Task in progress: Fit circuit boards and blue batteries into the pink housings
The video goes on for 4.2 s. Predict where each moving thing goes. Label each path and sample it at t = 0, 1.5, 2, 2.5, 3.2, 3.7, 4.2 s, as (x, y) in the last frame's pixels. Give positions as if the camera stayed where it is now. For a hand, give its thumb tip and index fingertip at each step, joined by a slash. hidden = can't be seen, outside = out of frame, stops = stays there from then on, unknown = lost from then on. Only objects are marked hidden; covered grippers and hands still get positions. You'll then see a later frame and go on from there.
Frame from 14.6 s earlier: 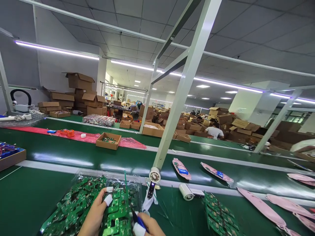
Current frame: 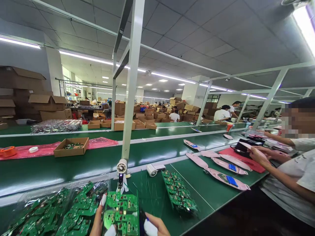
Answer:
green circuit board panel: hidden (125, 208) (124, 208) (121, 211) (137, 220) (102, 213) (71, 206)

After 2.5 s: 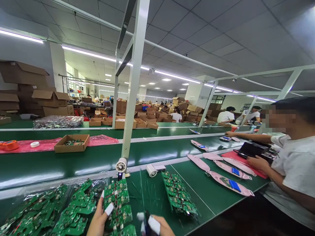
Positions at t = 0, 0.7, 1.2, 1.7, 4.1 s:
green circuit board panel: (119, 210) (134, 222) (99, 212) (68, 203) (79, 205)
blue-handled cutters: hidden (147, 203) hidden hidden (98, 205)
left hand: (111, 200)/(104, 191) (124, 221)/(133, 213) unknown

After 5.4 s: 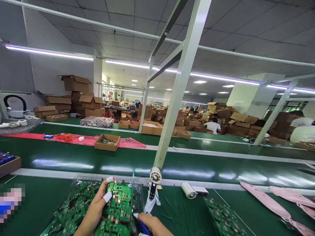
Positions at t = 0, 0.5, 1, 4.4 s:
pink housing with blue battery: (10, 205) (10, 205) (10, 205) outside
left hand: (114, 191)/(112, 177) (114, 190)/(111, 176) (115, 188)/(113, 177) outside

